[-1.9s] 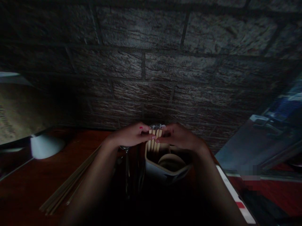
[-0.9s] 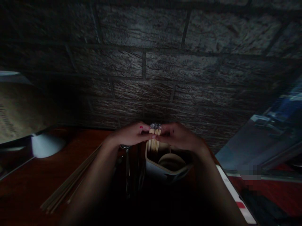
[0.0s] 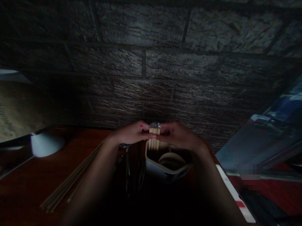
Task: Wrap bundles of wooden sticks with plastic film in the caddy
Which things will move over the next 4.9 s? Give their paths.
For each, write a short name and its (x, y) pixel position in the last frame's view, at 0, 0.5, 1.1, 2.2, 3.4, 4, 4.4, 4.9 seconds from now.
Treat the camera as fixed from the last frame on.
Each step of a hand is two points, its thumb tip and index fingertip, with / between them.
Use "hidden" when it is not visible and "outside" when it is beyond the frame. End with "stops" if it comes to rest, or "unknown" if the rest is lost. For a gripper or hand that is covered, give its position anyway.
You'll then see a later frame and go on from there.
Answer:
left hand: (157, 137)/(147, 142) (157, 139)/(149, 143) (156, 136)/(148, 142) (156, 137)/(149, 142) (158, 135)/(154, 140) (157, 137)/(151, 141) (157, 137)/(153, 141) (157, 140)/(154, 141)

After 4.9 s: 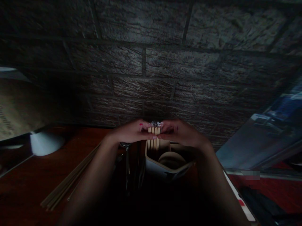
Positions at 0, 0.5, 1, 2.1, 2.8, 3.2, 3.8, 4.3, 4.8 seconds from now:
left hand: (157, 139)/(154, 140) (151, 136)/(155, 122) (154, 134)/(157, 123) (155, 132)/(157, 123) (155, 133)/(158, 125) stops
right hand: (158, 138)/(158, 136) (160, 135)/(156, 119) (157, 133)/(154, 117) (157, 132)/(154, 120) (157, 131)/(155, 121) stops

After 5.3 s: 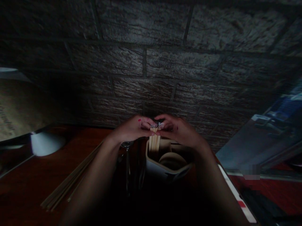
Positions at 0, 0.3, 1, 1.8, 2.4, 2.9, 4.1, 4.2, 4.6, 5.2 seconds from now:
left hand: (156, 135)/(158, 129) (156, 137)/(159, 129) (158, 132)/(160, 126) (157, 133)/(159, 124) (157, 132)/(159, 126) (158, 133)/(159, 129) (159, 134)/(158, 133) (159, 134)/(158, 133) (156, 142)/(154, 139) (155, 141)/(149, 142)
right hand: (157, 134)/(154, 122) (158, 136)/(155, 120) (160, 136)/(156, 122) (159, 135)/(156, 121) (160, 134)/(157, 121) (158, 134)/(155, 121) (158, 134)/(156, 125) (158, 134)/(156, 124) (159, 135)/(155, 121) (155, 137)/(154, 114)

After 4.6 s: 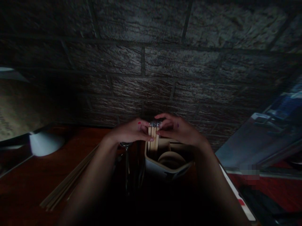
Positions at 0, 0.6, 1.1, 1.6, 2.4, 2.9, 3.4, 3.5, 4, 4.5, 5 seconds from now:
left hand: (155, 141)/(153, 139) (154, 140)/(147, 142) (153, 141)/(149, 143) (154, 141)/(151, 141) (153, 131)/(154, 131) (152, 133)/(153, 131) (151, 138)/(151, 134) (151, 138)/(151, 135) (152, 138)/(153, 132) (151, 135)/(153, 131) (155, 132)/(156, 127)
right hand: (158, 134)/(154, 120) (153, 136)/(152, 113) (153, 135)/(150, 115) (154, 135)/(150, 117) (155, 136)/(152, 119) (154, 135)/(151, 121) (154, 134)/(150, 126) stops

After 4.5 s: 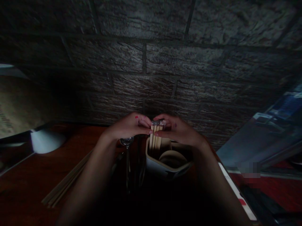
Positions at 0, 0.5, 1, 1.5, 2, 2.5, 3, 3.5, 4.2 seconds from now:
left hand: (152, 134)/(154, 130) (156, 131)/(157, 126) (157, 132)/(157, 129) (158, 132)/(158, 128) (158, 131)/(158, 129) (157, 132)/(158, 130) (157, 133)/(158, 130) (156, 134)/(158, 130) (156, 138)/(155, 133)
right hand: (156, 136)/(153, 123) (155, 135)/(153, 125) (160, 136)/(158, 127) (161, 136)/(158, 131) (159, 134)/(157, 135) (159, 135)/(157, 134) stops

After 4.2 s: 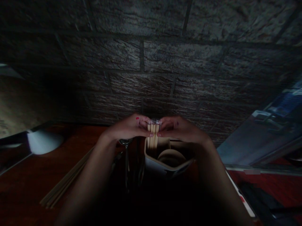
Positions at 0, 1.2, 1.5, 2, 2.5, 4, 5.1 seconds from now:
left hand: (154, 137)/(154, 132) (154, 134)/(152, 133) (155, 131)/(154, 132) (155, 131)/(153, 133) (155, 131)/(149, 135) (155, 133)/(154, 135) (151, 136)/(151, 136)
right hand: (157, 137)/(157, 131) (155, 137)/(153, 130) (156, 136)/(154, 130) (155, 136)/(155, 131) (156, 136)/(154, 130) (152, 136)/(149, 126) (152, 136)/(150, 116)

